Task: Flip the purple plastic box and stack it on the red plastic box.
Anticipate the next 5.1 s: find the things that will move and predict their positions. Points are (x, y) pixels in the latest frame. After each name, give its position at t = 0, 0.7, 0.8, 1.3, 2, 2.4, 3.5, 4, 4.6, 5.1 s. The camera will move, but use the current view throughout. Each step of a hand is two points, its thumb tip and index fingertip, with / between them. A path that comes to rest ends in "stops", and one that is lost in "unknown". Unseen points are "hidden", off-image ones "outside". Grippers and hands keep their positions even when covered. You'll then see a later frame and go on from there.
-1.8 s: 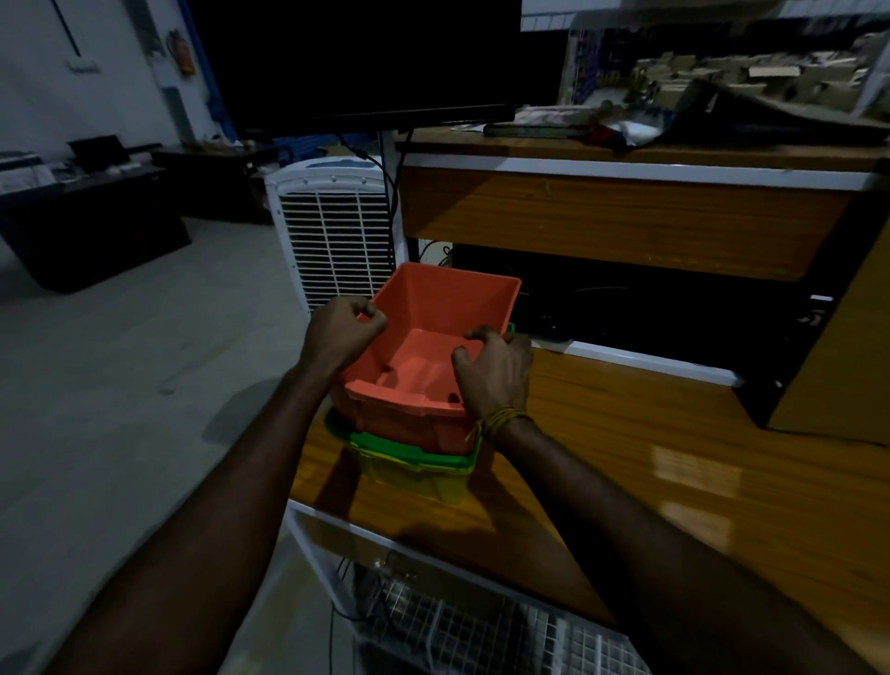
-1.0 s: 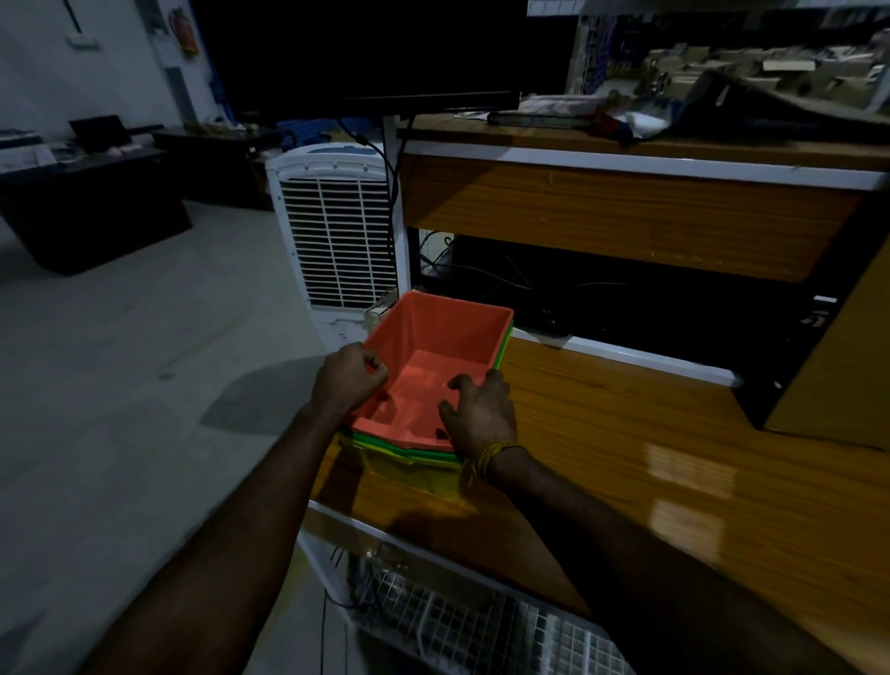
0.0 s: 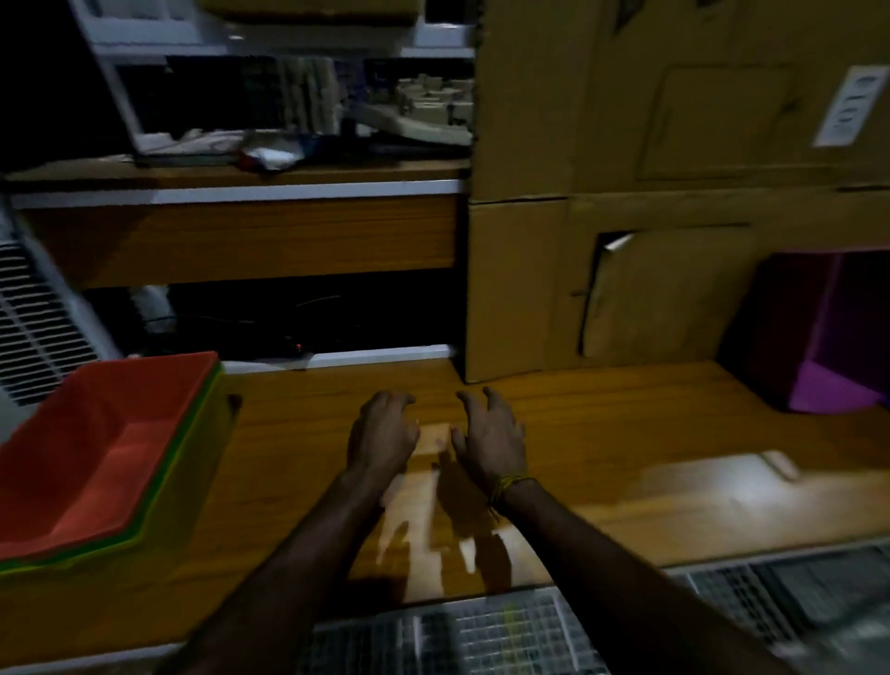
purple plastic box: (820, 331) (820, 331) (820, 331) (820, 331) (816, 326) (791, 318) (672, 428) (531, 413) (418, 429) (420, 422)
left hand: (412, 419)/(411, 394) (743, 437)/(738, 409) (766, 430)/(760, 401) (807, 301)/(810, 274) (807, 271)/(831, 257) (812, 307)/(833, 296) (644, 374)/(628, 337) (456, 372)/(451, 343) (409, 427)/(387, 379) (363, 451)/(353, 437)
right hand: (455, 422)/(464, 389) (789, 462)/(808, 433) (813, 459)/(833, 432) (837, 339)/(861, 317) (830, 276)/(835, 279) (875, 324)/(862, 337) (813, 414)/(825, 400) (636, 380)/(637, 364) (463, 421)/(468, 404) (452, 433)/(449, 424)

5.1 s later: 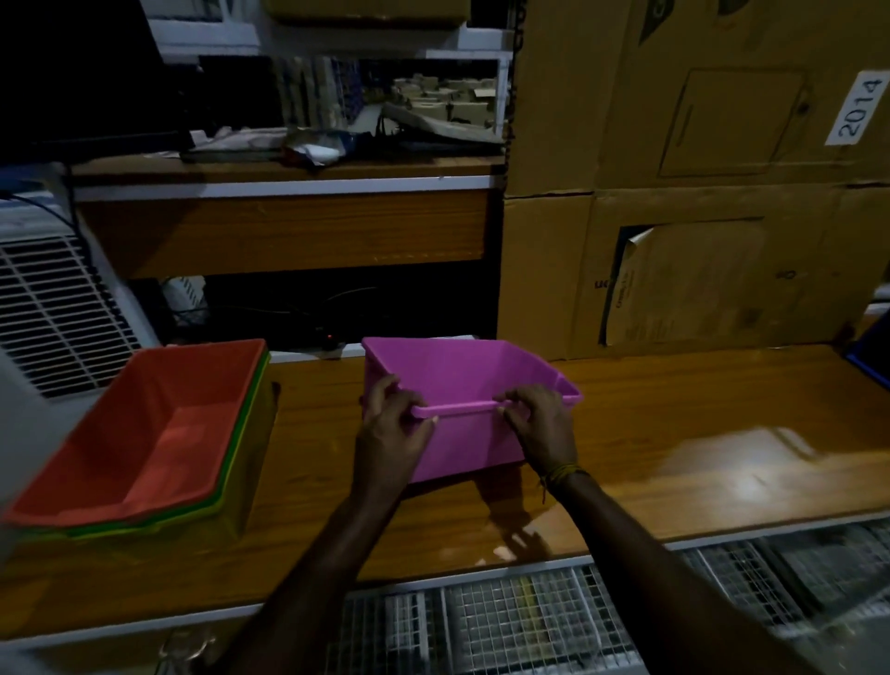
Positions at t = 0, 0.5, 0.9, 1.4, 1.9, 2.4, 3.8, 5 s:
purple plastic box: (466, 404) (466, 410) (460, 413) (453, 419) (454, 430) (452, 432) (492, 443) (460, 441)
left hand: (430, 424)/(422, 410) (400, 461)/(402, 445) (455, 448)/(447, 442) (504, 475)/(490, 481) (401, 473)/(410, 455) (425, 451)/(411, 430) (443, 437)/(429, 424) (403, 431)/(390, 426)
right hand: (507, 409)/(503, 402) (508, 439)/(508, 428) (519, 421)/(518, 425) (530, 436)/(531, 436) (512, 447)/(514, 420) (495, 440)/(499, 420) (525, 431)/(522, 425) (505, 428)/(506, 428)

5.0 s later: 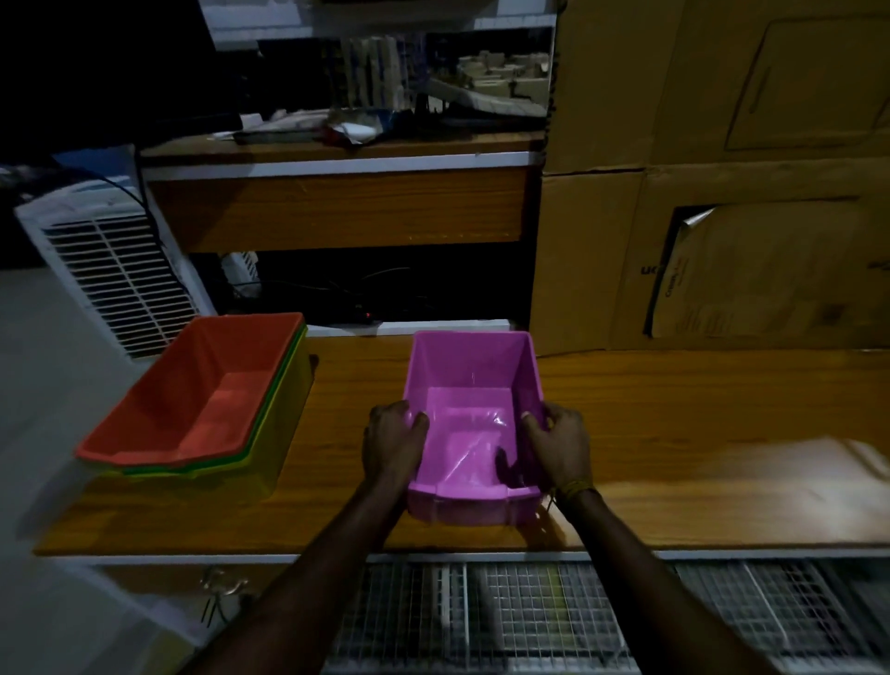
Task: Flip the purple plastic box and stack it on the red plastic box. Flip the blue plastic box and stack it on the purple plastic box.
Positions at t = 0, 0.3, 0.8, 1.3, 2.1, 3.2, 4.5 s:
purple plastic box: (473, 422) (456, 419) (342, 308) (185, 317) (224, 380) (207, 377) (207, 377)
left hand: (419, 408)/(408, 403) (398, 365)/(395, 373) (234, 255)/(240, 271) (63, 275)/(67, 281) (120, 372)/(122, 369) (525, 405)/(520, 377) outside
right hand: (521, 413)/(524, 413) (495, 374)/(508, 387) (348, 274)/(382, 276) (164, 288)/(200, 304) (211, 387)/(241, 361) (560, 407)/(593, 370) outside

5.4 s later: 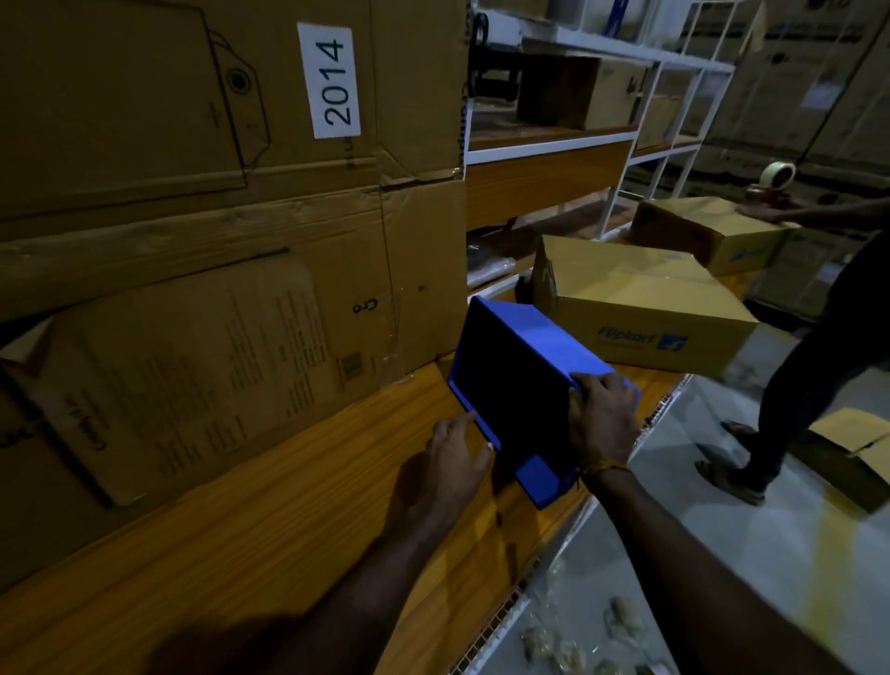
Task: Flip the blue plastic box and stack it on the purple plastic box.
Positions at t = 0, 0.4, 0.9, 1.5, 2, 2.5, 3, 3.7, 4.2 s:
blue plastic box: (535, 394) (454, 486) outside outside outside outside outside outside outside
left hand: (488, 445)/(472, 412) (407, 534)/(349, 488) outside outside unknown
right hand: (572, 396)/(575, 382) (578, 499)/(573, 486) outside/(401, 662) outside unknown

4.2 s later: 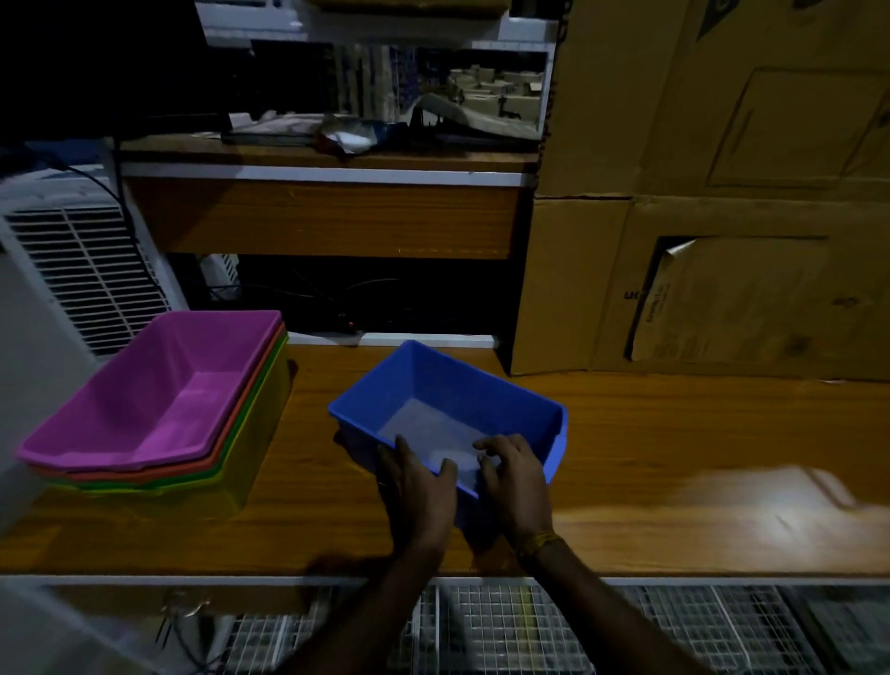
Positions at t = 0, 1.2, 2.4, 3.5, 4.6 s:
blue plastic box: (452, 422) (463, 433) (369, 440) (116, 288) (140, 377)
left hand: (449, 460)/(398, 437) (411, 381)/(403, 408) (332, 402)/(334, 403) (27, 225)/(44, 238) (74, 355)/(80, 355)
right hand: (483, 454)/(479, 446) (517, 382)/(521, 402) (431, 430)/(436, 433) (175, 247)/(202, 272) (185, 363)/(209, 378)

